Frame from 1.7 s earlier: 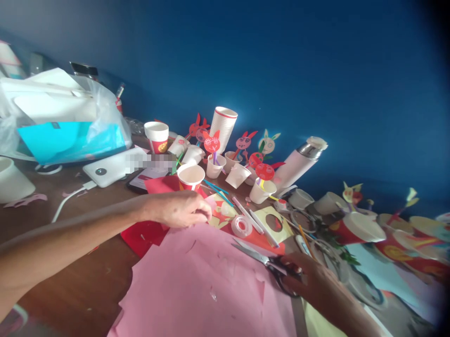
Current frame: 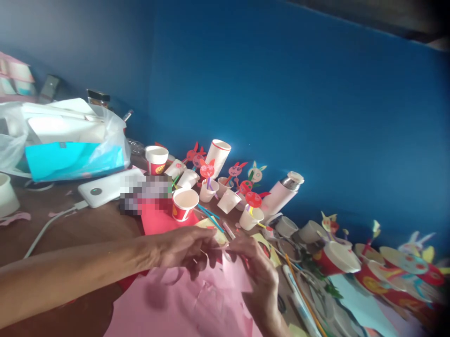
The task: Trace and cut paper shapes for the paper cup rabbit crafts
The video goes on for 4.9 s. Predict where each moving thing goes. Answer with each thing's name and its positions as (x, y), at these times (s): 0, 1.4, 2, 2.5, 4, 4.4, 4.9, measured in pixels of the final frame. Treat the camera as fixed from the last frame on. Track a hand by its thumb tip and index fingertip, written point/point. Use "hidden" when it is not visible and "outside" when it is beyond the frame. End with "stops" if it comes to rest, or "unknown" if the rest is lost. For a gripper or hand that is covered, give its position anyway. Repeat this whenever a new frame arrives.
black-handled scissors: hidden (250, 288) (284, 250) (220, 246) (241, 234) (252, 232) (244, 235)
small pink paper piece: (222, 251) (220, 235) (216, 218) (217, 218) (212, 214) (215, 221) (217, 233)
left hand: (218, 228)/(219, 251) (214, 236)/(214, 235) (215, 223)/(213, 225) (222, 227)/(224, 226) (213, 221)/(208, 228) (215, 230)/(212, 233) (214, 247)/(216, 249)
right hand: (236, 253)/(229, 252) (262, 297)/(259, 293) (286, 249)/(270, 246) (221, 248)/(217, 245) (243, 255)/(229, 237) (231, 242)/(233, 242) (226, 248)/(230, 243)

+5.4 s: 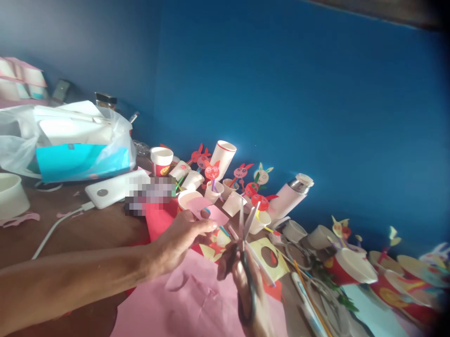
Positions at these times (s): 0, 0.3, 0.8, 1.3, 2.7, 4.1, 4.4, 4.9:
black-handled scissors: (243, 247) (222, 256) (222, 255) (224, 255) (224, 257) (223, 259) stops
small pink paper piece: (208, 213) (206, 210) (208, 220) (209, 221) stops
left hand: (219, 222)/(213, 226) (216, 222)/(212, 224) (223, 231)/(216, 237) (222, 236)/(220, 245) (225, 236)/(223, 247) (218, 244)/(216, 253) (216, 242)/(213, 245) (218, 244)/(213, 249)
right hand: (235, 259)/(227, 255) (216, 282)/(210, 263) (214, 279)/(212, 260) (216, 277)/(213, 255) (214, 281)/(216, 261) (214, 283)/(212, 268) (215, 282)/(212, 268) (216, 288)/(209, 274)

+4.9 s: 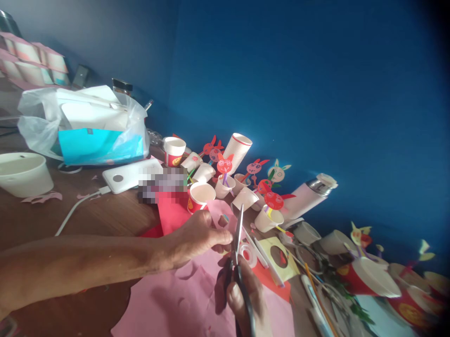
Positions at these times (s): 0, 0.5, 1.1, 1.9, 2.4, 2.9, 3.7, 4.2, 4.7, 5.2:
small pink paper piece: (223, 219) (222, 220) (224, 219) (224, 218) (226, 217) (227, 217) (230, 217) (230, 219) (229, 220) (234, 220)
left hand: (232, 240)/(227, 245) (228, 241)/(227, 248) (232, 241)/(232, 247) (228, 242)/(223, 250) (228, 240)/(220, 241) (225, 243)/(218, 245) (231, 240)/(221, 239) (231, 240)/(215, 235) (227, 240)/(215, 236) (235, 241)/(224, 242)

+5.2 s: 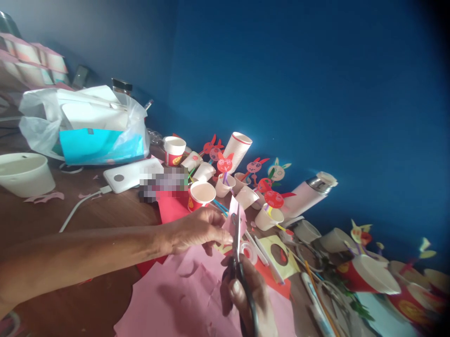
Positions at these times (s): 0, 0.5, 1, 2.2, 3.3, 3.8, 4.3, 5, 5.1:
small pink paper piece: (234, 218) (234, 221) (233, 223) (231, 222) (232, 225) (231, 225) (231, 226) stops
left hand: (235, 239)/(225, 239) (230, 235)/(225, 234) (229, 238)/(225, 238) (225, 236)/(222, 237) (227, 234)/(223, 235) (227, 233)/(224, 236) (227, 232)/(225, 235) (224, 233)/(218, 234) (223, 232)/(217, 234)
right hand: (231, 283)/(228, 269) (229, 283)/(224, 270) (229, 285)/(225, 273) (226, 284)/(221, 270) (226, 289)/(218, 270) (225, 290)/(218, 273) (225, 286)/(220, 271) (225, 286)/(221, 274) (225, 286)/(221, 276)

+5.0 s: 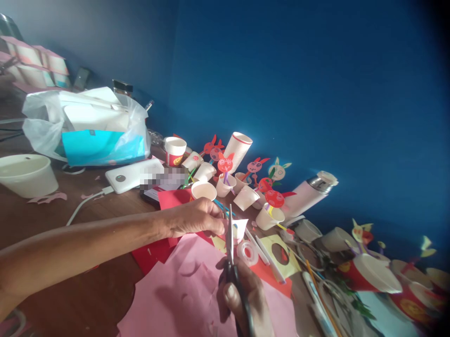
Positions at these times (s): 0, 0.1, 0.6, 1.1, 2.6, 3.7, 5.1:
left hand: (225, 232)/(219, 233) (224, 231)/(218, 234) (230, 230)/(223, 233) (230, 226)/(229, 229) (233, 230)/(226, 231) stops
right hand: (226, 285)/(223, 273) (226, 284)/(222, 275) (226, 282)/(220, 270) (229, 282)/(221, 268) (226, 282)/(218, 267) (227, 285)/(214, 266) (223, 281)/(218, 269)

